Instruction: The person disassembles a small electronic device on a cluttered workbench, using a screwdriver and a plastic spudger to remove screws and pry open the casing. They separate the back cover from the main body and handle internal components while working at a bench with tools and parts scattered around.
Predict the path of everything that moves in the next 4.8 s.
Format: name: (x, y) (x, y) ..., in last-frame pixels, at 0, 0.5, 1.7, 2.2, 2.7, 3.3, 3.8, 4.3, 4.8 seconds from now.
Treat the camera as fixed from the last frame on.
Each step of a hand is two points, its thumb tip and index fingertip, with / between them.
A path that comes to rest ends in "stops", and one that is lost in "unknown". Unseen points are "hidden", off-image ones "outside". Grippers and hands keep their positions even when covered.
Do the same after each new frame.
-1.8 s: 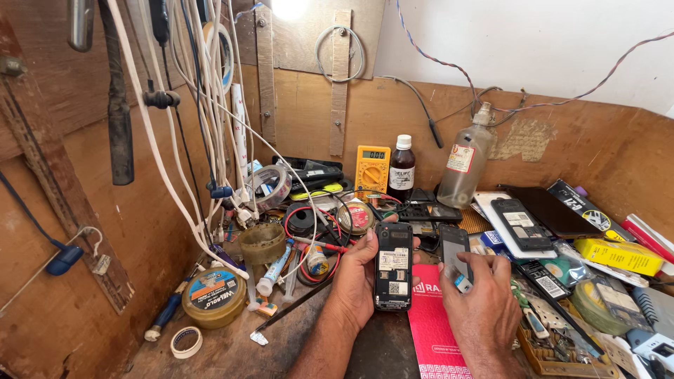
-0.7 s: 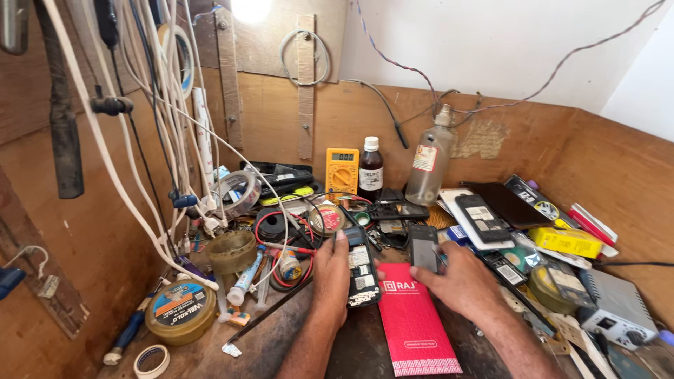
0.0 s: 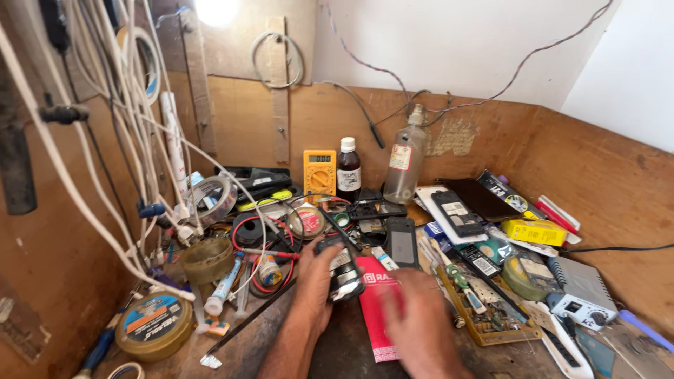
black keypad phone body: (340, 268) (363, 277) (354, 289) stops
blue precision screwdriver: hidden (419, 279) (424, 245) (385, 217) (382, 218) (384, 224) (444, 200) (627, 302) (592, 287)
left hand: (337, 246)/(332, 234) (370, 272)/(340, 240) (363, 261)/(365, 260) (364, 263)/(370, 256) (369, 263)/(369, 257) (371, 266)/(376, 262) stops
right hand: (383, 286)/(395, 275) (417, 294)/(439, 289) (416, 252)/(444, 212) (376, 224)/(402, 189) (368, 228)/(389, 197) (374, 229)/(386, 200) (433, 217)/(451, 192) (607, 309)/(616, 305) (593, 299)/(590, 293)

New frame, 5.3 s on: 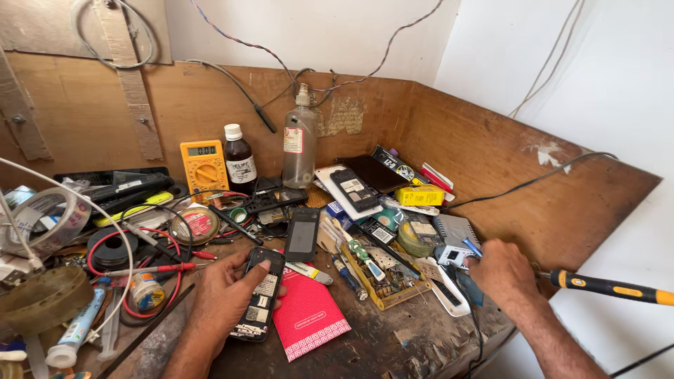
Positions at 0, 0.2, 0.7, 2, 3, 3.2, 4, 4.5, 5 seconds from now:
blue precision screwdriver: (473, 248) (474, 249) (506, 240) (481, 258) (327, 224) (296, 212) (274, 220) (271, 226) (268, 224)
left hand: (269, 259)/(274, 260) (270, 259)/(275, 259) (270, 260)/(275, 260) (269, 260)/(273, 260) (253, 263)/(251, 246) (252, 265)/(247, 246) (254, 264)/(251, 242) (257, 269)/(255, 247) (257, 270)/(256, 248)
right hand: (466, 263)/(484, 265) (468, 265)/(485, 264) (493, 252)/(510, 259) (466, 261)/(476, 262) (331, 204)/(322, 214) (292, 208)/(297, 202) (266, 227)/(282, 189) (267, 233)/(274, 193) (259, 240)/(269, 197)

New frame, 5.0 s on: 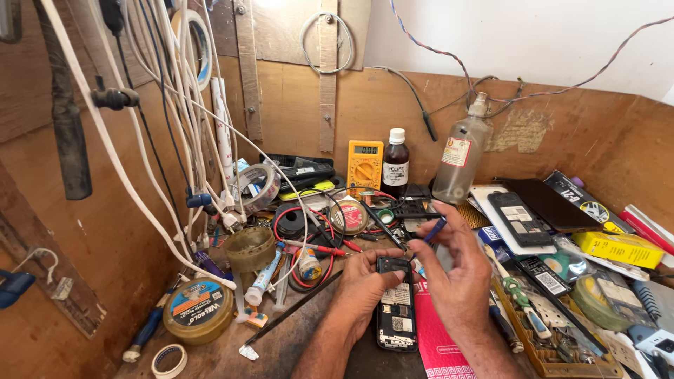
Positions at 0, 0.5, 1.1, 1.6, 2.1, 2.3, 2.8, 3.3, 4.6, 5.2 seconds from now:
black keypad phone body: (396, 303) (395, 305) (395, 299) (409, 303) (413, 306) (412, 306) (406, 309) (406, 309) (386, 301) (387, 301)
blue precision screwdriver: (430, 235) (431, 241) (436, 236) (444, 246) (445, 251) (444, 247) (440, 248) (441, 247) (473, 240) (452, 334)
left hand: (403, 276)/(404, 254) (402, 278)/(404, 257) (405, 270)/(406, 258) (414, 275)/(408, 264) (411, 280)/(414, 273) (410, 283)/(414, 276) (407, 282)/(408, 271) (407, 281)/(407, 272) (383, 272)/(373, 264) (382, 301)/(379, 274)
right hand: (416, 248)/(437, 208) (424, 238)/(439, 207) (430, 242)/(447, 203) (426, 245)/(455, 215) (443, 251)/(467, 216) (430, 247)/(457, 216) (436, 245)/(456, 212) (434, 248)/(457, 209) (470, 244)/(467, 227) (442, 359)/(455, 323)

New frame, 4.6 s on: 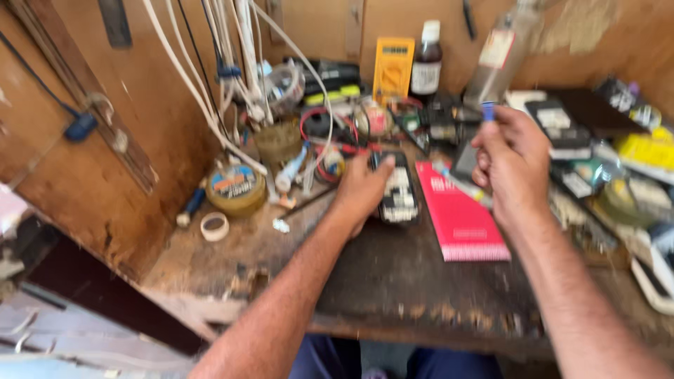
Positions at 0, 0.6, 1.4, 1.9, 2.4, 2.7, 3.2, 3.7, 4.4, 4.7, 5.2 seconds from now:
blue precision screwdriver: (488, 118) (455, 207) (463, 146) (442, 149) (429, 150) (431, 152) (458, 140) (448, 142) (402, 150) stops
red paper packet: (461, 214) (439, 207) (479, 192) stops
left hand: (393, 159)/(384, 156) (391, 182)/(389, 160) (395, 181)/(389, 147) (392, 183)/(385, 151) (399, 188)/(385, 152) (399, 186)/(385, 152) (394, 178)/(376, 144) (391, 196)/(378, 143) (392, 195)/(383, 142) (389, 194)/(384, 144) (391, 185)/(388, 146)
right hand: (483, 120)/(483, 106) (443, 226)/(458, 200) (461, 140)/(467, 133) (430, 156)/(463, 114) (415, 163)/(439, 115) (421, 157)/(443, 116) (446, 147)/(489, 97) (437, 148)/(474, 102) (395, 159)/(419, 111) (384, 162)/(408, 117) (394, 142)/(408, 103)

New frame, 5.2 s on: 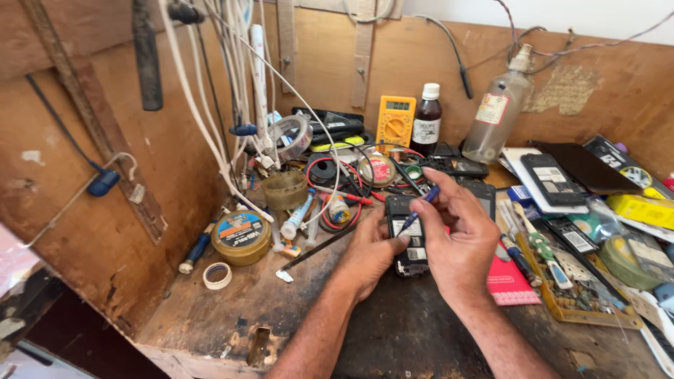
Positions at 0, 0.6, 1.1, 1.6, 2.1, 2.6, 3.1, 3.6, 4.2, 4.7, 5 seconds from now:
black keypad phone body: (408, 236) (408, 236) (393, 219) stops
blue precision screwdriver: (417, 212) (417, 210) (453, 212) (429, 225) (414, 227) (415, 223) (464, 205) (462, 217) (442, 223) (444, 224) (470, 217)
left hand: (408, 241)/(405, 202) (408, 243)/(407, 204) (391, 218)/(383, 196) (401, 234)/(380, 194) (404, 233)/(379, 192) (402, 232)/(381, 196) stops
right hand: (414, 203)/(429, 168) (419, 205)/(425, 167) (450, 218)/(467, 179) (424, 231)/(452, 189) (403, 239)/(421, 200) (410, 227)/(421, 186) (460, 214)/(491, 175) (457, 220)/(484, 185) (435, 228)/(459, 192) (433, 231)/(450, 197) (474, 220)/(498, 182)

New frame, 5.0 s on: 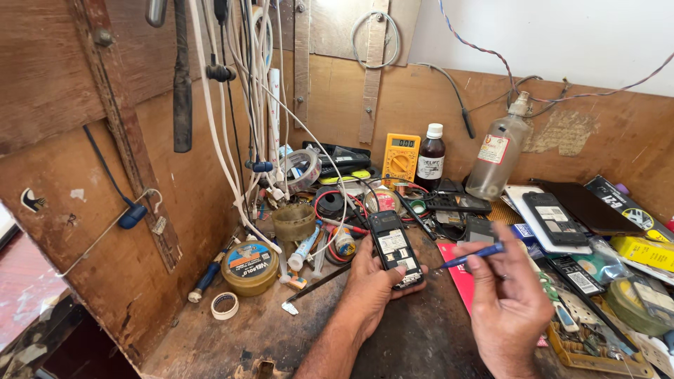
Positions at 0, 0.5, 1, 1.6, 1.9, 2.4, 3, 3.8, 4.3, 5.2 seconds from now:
black keypad phone body: (395, 249) (405, 247) (406, 248) (408, 250) (407, 248) (408, 249) (408, 250) (412, 241) (411, 242) (409, 253)
blue precision screwdriver: (472, 256) (463, 252) (447, 261) (440, 266) (439, 266) (441, 267) (441, 268) (444, 269) (449, 267) (439, 263)
left hand: (404, 271)/(389, 232) (413, 275)/(407, 237) (412, 277)/(410, 240) (412, 277)/(410, 235) (413, 277)/(411, 237) (414, 277)/(411, 240) (413, 279)/(411, 240) (417, 264)/(409, 220) (396, 222)/(424, 230) (407, 234)/(403, 223)
right hand: (476, 259)/(498, 224) (463, 253)/(471, 243) (446, 265)/(449, 256) (444, 271)/(444, 261) (443, 271)/(442, 261) (442, 271)/(443, 262) (444, 274)/(446, 265) (446, 271)/(446, 265) (451, 271)/(449, 260) (446, 273)/(451, 261)

